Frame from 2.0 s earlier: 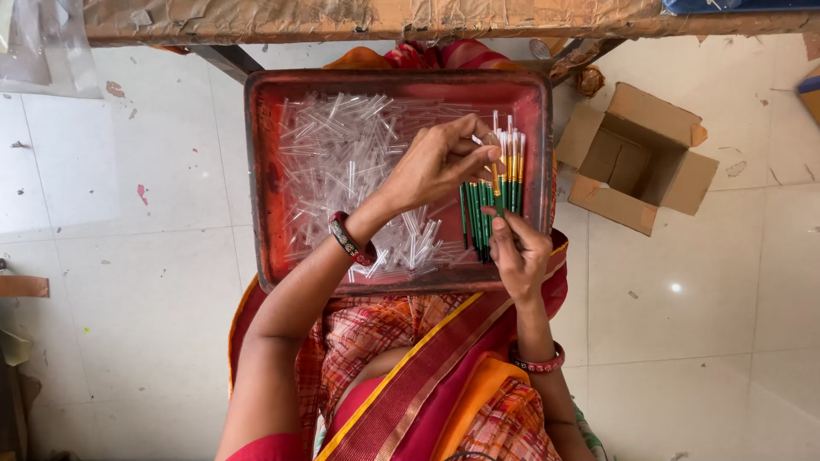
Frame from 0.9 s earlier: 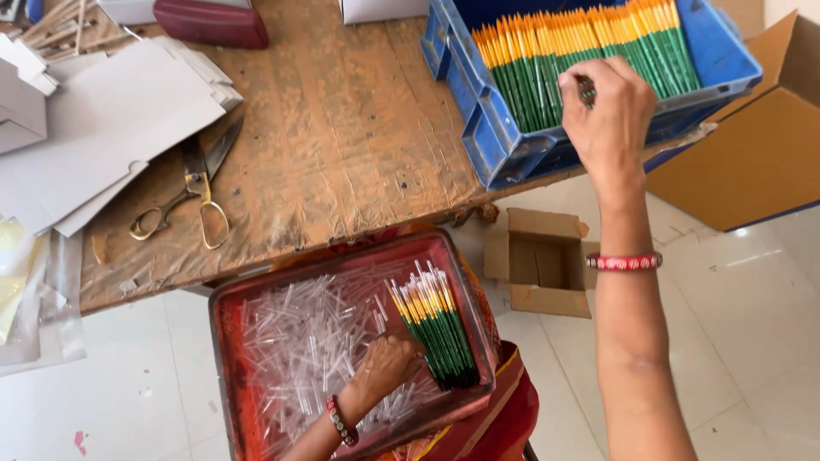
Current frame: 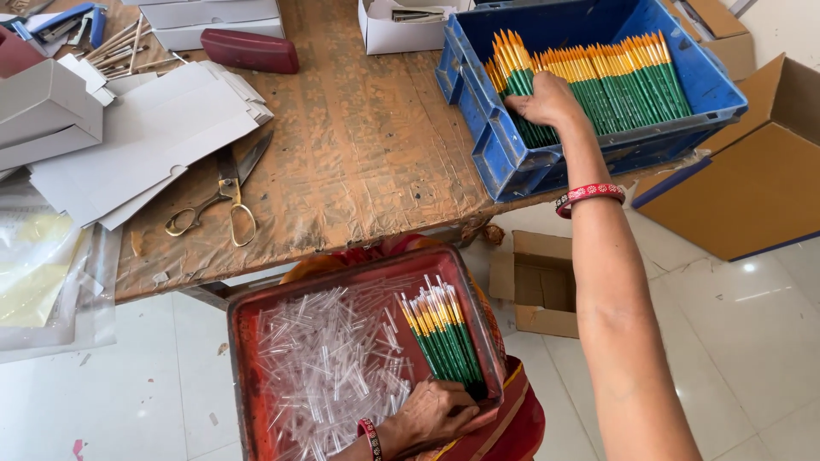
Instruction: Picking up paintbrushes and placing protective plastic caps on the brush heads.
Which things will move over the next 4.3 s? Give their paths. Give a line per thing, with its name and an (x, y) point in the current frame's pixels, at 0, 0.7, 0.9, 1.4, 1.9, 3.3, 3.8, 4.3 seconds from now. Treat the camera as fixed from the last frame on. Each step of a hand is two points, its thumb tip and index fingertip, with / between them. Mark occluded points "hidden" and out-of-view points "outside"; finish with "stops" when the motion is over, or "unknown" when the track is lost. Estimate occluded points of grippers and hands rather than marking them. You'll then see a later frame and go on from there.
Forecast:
bunch of green paintbrushes with orange bristles: (519, 79) (464, 58) (454, 128) (464, 238) (441, 362) outside outside outside
left hand: (479, 418)/(469, 414) (479, 419)/(472, 417) (479, 425)/(474, 420) (429, 332)/(425, 312) (454, 363)/(445, 348) outside outside unknown
right hand: (507, 103)/(528, 105) (448, 70)/(454, 48) (424, 149)/(431, 139) (432, 275)/(435, 275) (427, 419)/(428, 409) outside outside outside

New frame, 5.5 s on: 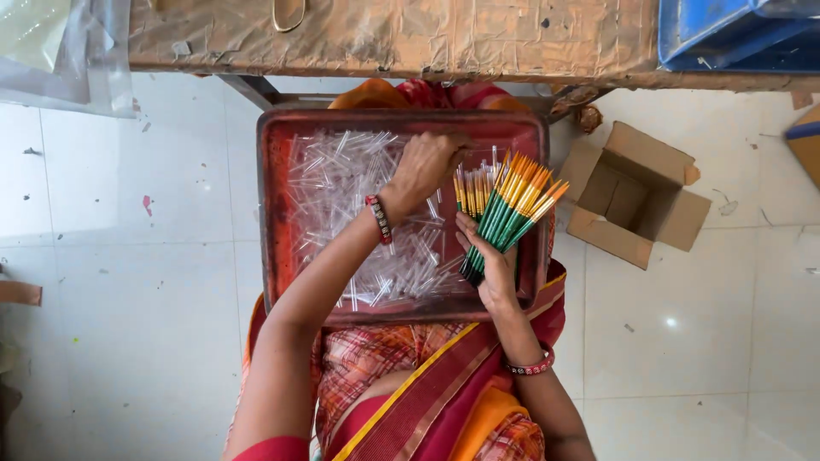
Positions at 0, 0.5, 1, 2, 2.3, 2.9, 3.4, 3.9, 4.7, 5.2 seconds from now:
bunch of green paintbrushes with orange bristles: (507, 215) (510, 214) (545, 217) (554, 263) (556, 261) (561, 231) (554, 261) (519, 222) (556, 270) (505, 233)
green paintbrush: hidden hidden (516, 198) (495, 223) (495, 225) hidden hidden hidden hidden hidden
green paintbrush: hidden hidden hidden (528, 228) (527, 228) (528, 197) (497, 226) hidden hidden hidden
clear plastic cap: hidden hidden hidden hidden hidden hidden hidden (434, 186) (479, 141) hidden
left hand: (468, 151)/(473, 147) (469, 144)/(479, 136) (443, 169)/(436, 176) (471, 141)/(490, 138) (471, 146)/(490, 145) (479, 190)/(467, 177) (477, 150)/(494, 149) (458, 222)/(440, 217) (474, 148)/(492, 148) (477, 180)/(466, 183)
right hand: (472, 233)/(467, 223) (474, 228)/(468, 218) (501, 227)/(497, 222) (495, 261)/(498, 250) (495, 261)/(497, 250) (514, 236)/(527, 220) (494, 262)/(500, 247) (503, 230)/(518, 229) (499, 267)/(509, 258) (497, 246)/(510, 256)

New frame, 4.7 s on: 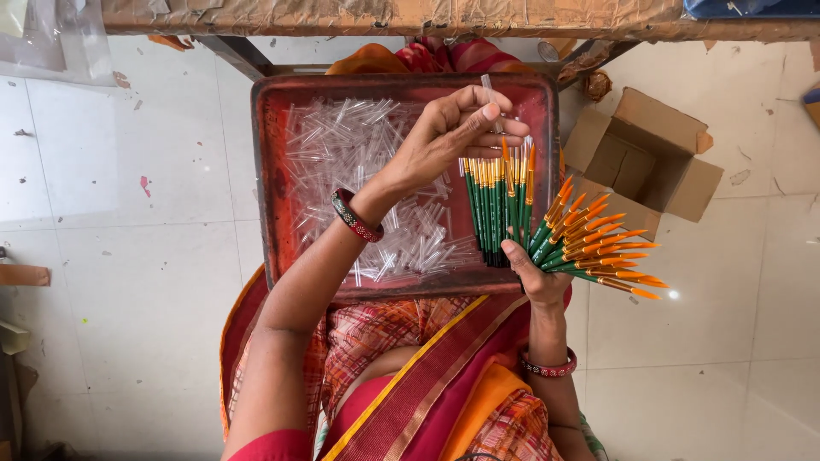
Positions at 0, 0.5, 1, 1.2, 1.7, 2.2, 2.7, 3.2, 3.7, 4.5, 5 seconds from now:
bunch of green paintbrushes with orange bristles: (573, 243) (518, 206) (550, 205) (584, 208) (577, 229) (539, 213) (586, 211) (580, 228) (552, 199) (572, 218) (549, 197)
green paintbrush: hidden hidden (521, 184) (531, 188) (515, 203) (506, 189) hidden hidden hidden hidden hidden
clear plastic cap: hidden hidden hidden hidden (490, 104) (497, 129) hidden hidden hidden hidden hidden
left hand: (487, 110)/(507, 111) (488, 148)/(476, 152) (448, 185)/(444, 175) (448, 172)/(437, 181) (489, 114)/(506, 112) (503, 145)/(501, 141) (502, 140)/(518, 115) (492, 113)/(506, 113) (493, 159)/(488, 139) (509, 155)/(512, 161) (438, 153)/(439, 158)
right hand: (512, 242)/(523, 232) (509, 220)/(522, 229) (516, 213)/(525, 222) (527, 215)/(533, 206) (513, 240)/(520, 224) (507, 218)/(518, 209) (525, 220)/(538, 206) (515, 233)/(526, 219) (520, 205)/(532, 208) (512, 226)/(521, 218) (513, 206)/(521, 217)

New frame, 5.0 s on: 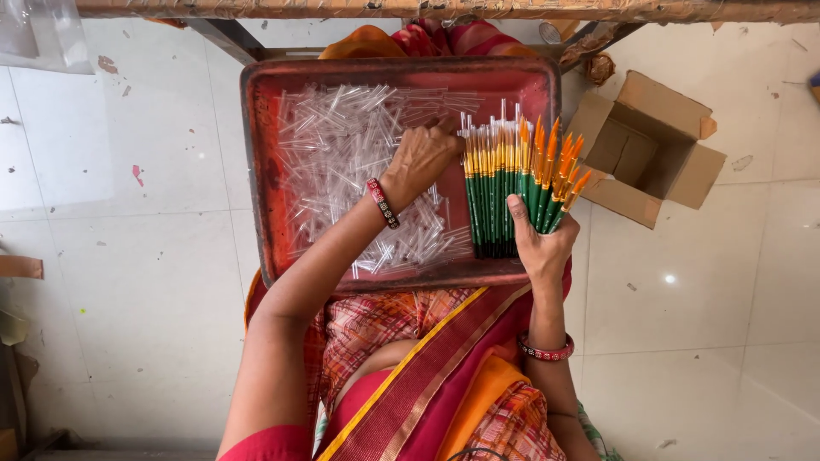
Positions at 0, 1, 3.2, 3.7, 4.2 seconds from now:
bunch of green paintbrushes with orange bristles: (551, 190) (591, 189) (574, 188) stops
left hand: (437, 144)/(439, 149) (451, 166)/(457, 159) unknown
right hand: (515, 198)/(522, 209) (532, 200)/(526, 194) (538, 183)/(543, 190) (532, 186)/(539, 191) (530, 189)/(536, 200)

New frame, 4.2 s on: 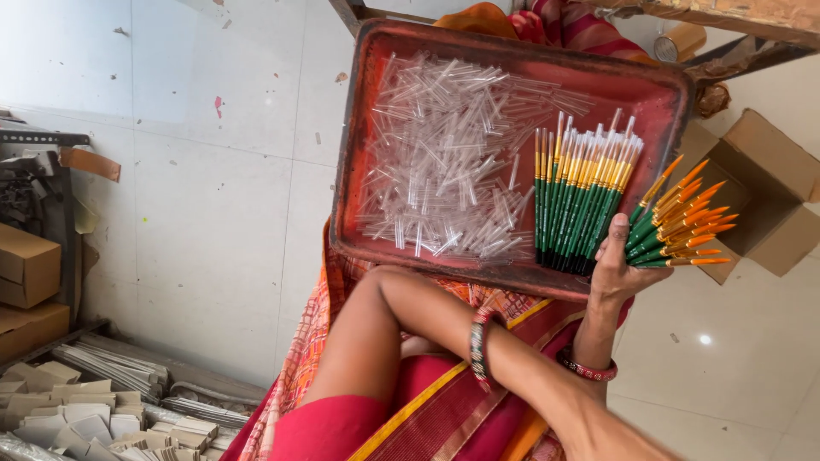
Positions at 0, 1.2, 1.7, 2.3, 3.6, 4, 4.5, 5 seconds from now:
bunch of green paintbrushes with orange bristles: (666, 228) (671, 243) (657, 252) (665, 236) (641, 228) (647, 251) (601, 210) (640, 225)
green paintbrush: hidden hidden hidden hidden (606, 215) (582, 229) hidden hidden
right hand: (623, 216)/(624, 229) (598, 238)/(598, 229) (584, 244)/(590, 233) (606, 229)/(610, 226) (588, 228)/(589, 222) (574, 246)/(580, 237) (593, 214)/(608, 216) (588, 221)/(593, 212)

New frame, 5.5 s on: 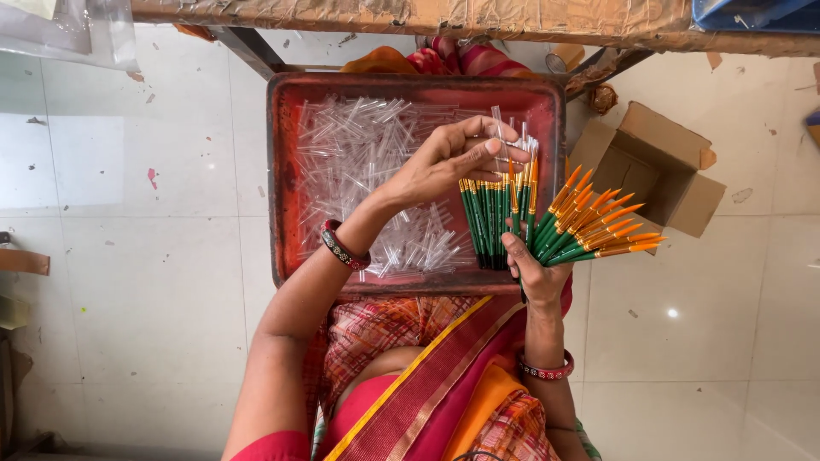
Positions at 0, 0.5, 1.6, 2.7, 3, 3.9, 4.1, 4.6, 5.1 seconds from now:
bunch of green paintbrushes with orange bristles: (573, 228) (520, 208) (524, 200) (569, 208) (563, 224) (564, 213) (567, 227) (515, 204) (564, 219)
left hand: (495, 146)/(515, 143) (501, 173)/(502, 165) (471, 188)/(460, 186) (482, 173)/(484, 172) (474, 122)/(490, 124) (493, 139)/(503, 136) (483, 117)/(502, 116) (489, 164)/(493, 131) (496, 133)/(507, 136)
right hand: (510, 235)/(519, 223) (517, 212)/(528, 209) (526, 213)/(537, 200) (518, 223)/(515, 211) (510, 238)/(516, 226) (518, 222)/(519, 212) (513, 235)/(523, 223) (505, 210)/(519, 208) (512, 229)/(515, 217)

